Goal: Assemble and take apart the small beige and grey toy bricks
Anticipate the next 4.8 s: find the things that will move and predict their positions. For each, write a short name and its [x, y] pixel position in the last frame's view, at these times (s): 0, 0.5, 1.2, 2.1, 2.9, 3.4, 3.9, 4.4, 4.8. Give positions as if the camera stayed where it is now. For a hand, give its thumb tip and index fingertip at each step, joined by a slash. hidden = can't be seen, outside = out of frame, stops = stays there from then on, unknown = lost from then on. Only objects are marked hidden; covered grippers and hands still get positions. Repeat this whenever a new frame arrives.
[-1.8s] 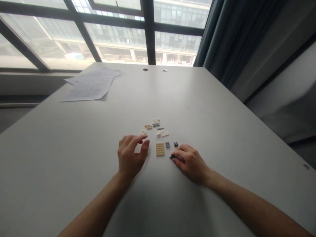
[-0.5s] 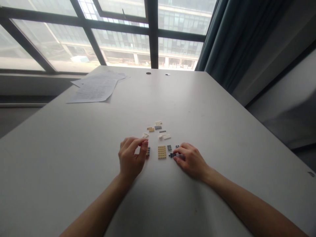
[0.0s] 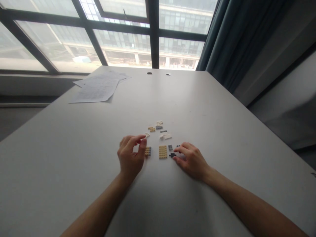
white arched fender brick: [147, 136] [146, 136] [167, 152] [151, 164] [149, 166] stops
small white brick: [161, 138] [161, 138] [161, 138] [161, 138] [161, 137] [166, 138] [168, 147] [166, 147] [164, 147]
left hand: [143, 141]/[145, 139] [147, 135]/[145, 135] [162, 159]/[165, 158] [149, 165]/[153, 164] [149, 167]/[151, 165] [145, 155]/[148, 150] [165, 151]/[167, 145] [165, 152]/[167, 147] [163, 150]/[163, 145]
right hand: [175, 158]/[173, 153] [178, 153]/[176, 151] [172, 163]/[172, 151] [172, 161]/[170, 159] [162, 137]/[160, 138] [169, 140]/[168, 136] [169, 143]/[167, 147] [167, 144]/[169, 154] [167, 146]/[166, 148]

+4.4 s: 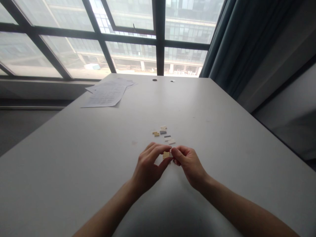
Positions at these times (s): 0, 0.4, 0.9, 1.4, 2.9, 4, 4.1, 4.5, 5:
small white brick: [171, 151] [169, 152] [167, 149] [159, 152] [159, 169] stops
flat white plate: [172, 142] [172, 142] [172, 142] [172, 142] [172, 142] [173, 143] [173, 142] [172, 172] [168, 172]
left hand: [170, 156]/[172, 151] [168, 154]/[167, 150] [166, 155]/[164, 150] [144, 140]/[144, 141] [147, 182]/[154, 178] [143, 175]/[149, 173] [143, 176]/[148, 173] [173, 206]/[176, 191] [172, 203]/[173, 181]
right hand: [172, 148]/[174, 159] [172, 150]/[171, 153] [168, 151]/[168, 150] [160, 152]/[160, 153] [160, 170]/[162, 172] [176, 142]/[175, 142] [177, 143]/[177, 144] [175, 176]/[174, 176] [179, 165]/[176, 164]

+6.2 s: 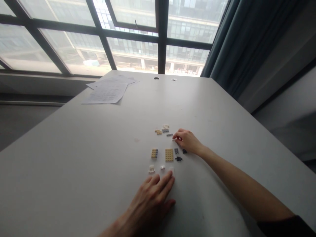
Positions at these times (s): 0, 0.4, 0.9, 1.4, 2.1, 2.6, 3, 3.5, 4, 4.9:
flat white plate: [176, 140] [181, 158] [179, 170] [177, 171] stops
narrow beige plate: [157, 131] [157, 131] [157, 131] [157, 131] [157, 131] [157, 131] [157, 131] [157, 131] [157, 134] [154, 137]
small beige plate: [159, 133] [159, 133] [159, 133] [159, 133] [159, 133] [159, 133] [159, 133] [159, 133] [159, 136] [158, 139]
left hand: [170, 199]/[175, 179] [170, 199]/[175, 179] [170, 198]/[175, 179] [170, 199]/[175, 179] [171, 199]/[175, 177] [170, 197]/[175, 177] [154, 172]/[158, 164] [158, 136]/[156, 128] [156, 136]/[155, 135] [152, 137]/[153, 139]
right hand: [177, 139]/[173, 140] [182, 160]/[181, 155] [186, 173]/[183, 176] [181, 169]/[177, 169] [179, 175]/[176, 168] [180, 174]/[176, 166] [189, 162]/[185, 159] [192, 161]/[188, 159] [190, 162]/[186, 159] [159, 138]/[158, 139]

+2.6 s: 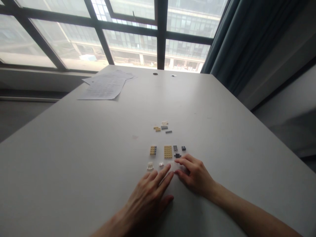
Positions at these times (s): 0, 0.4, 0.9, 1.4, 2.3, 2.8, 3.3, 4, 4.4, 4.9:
narrow beige plate: [156, 128] [156, 128] [156, 128] [156, 131] [153, 134] [154, 134] [161, 133] [162, 131] [163, 133] [157, 134]
small beige plate: [158, 130] [158, 130] [158, 130] [158, 133] [157, 136] [165, 138] stops
left hand: [168, 193]/[174, 173] [152, 168]/[156, 161] [156, 132]/[155, 125] [154, 133]/[154, 131] [151, 134]/[152, 136] [152, 134]/[154, 135] [160, 133]/[162, 136] [160, 133]/[161, 135] [163, 137]/[161, 134] [158, 137]/[158, 133]
right hand: [178, 170]/[175, 163] [188, 158]/[184, 156] [190, 158]/[187, 155] [189, 159]/[185, 155] [158, 135]/[157, 136] [166, 136]/[166, 140] [164, 133]/[162, 134] [165, 131]/[164, 131] [166, 134]/[164, 131] [167, 132]/[166, 129]

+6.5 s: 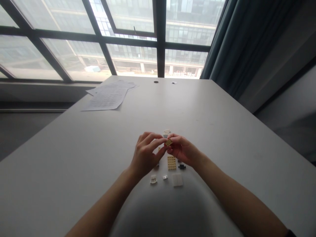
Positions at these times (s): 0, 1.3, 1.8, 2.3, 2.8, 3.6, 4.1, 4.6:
small beige plate: [168, 143] [163, 151] stops
left hand: [167, 146]/[167, 141] [159, 151]/[161, 150] [160, 149]/[161, 146] [156, 143]/[158, 143] [163, 147]/[165, 142] [166, 148]/[166, 147] [166, 149]/[166, 147] [165, 146]/[162, 145]
right hand: [171, 140]/[170, 140] [164, 153]/[163, 150] [163, 150]/[163, 144] [182, 140]/[179, 136] [176, 142]/[174, 144] [170, 148]/[168, 146] [170, 145]/[169, 145] [175, 145]/[174, 145]

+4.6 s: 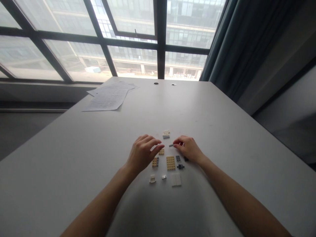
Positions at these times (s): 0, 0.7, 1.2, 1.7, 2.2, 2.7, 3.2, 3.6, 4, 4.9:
wide grey plate: [166, 137] [166, 137] [166, 137] [166, 137] [167, 139] [173, 143] [173, 138] [173, 137] [171, 147] [172, 148]
left hand: [164, 146]/[161, 145] [160, 145]/[160, 146] [160, 145]/[160, 146] [160, 146]/[159, 146] [160, 145]/[160, 146] [160, 146]/[160, 147] [169, 156]/[171, 154] [170, 158]/[172, 156] [171, 158]/[171, 155] [170, 160]/[174, 153]
right hand: [174, 145]/[173, 145] [175, 149]/[175, 150] [172, 150]/[171, 146] [173, 149]/[167, 144] [173, 142]/[169, 139] [175, 143]/[174, 144] [177, 140]/[175, 142] [177, 140]/[173, 137] [173, 146]/[172, 148] [173, 150]/[171, 147]

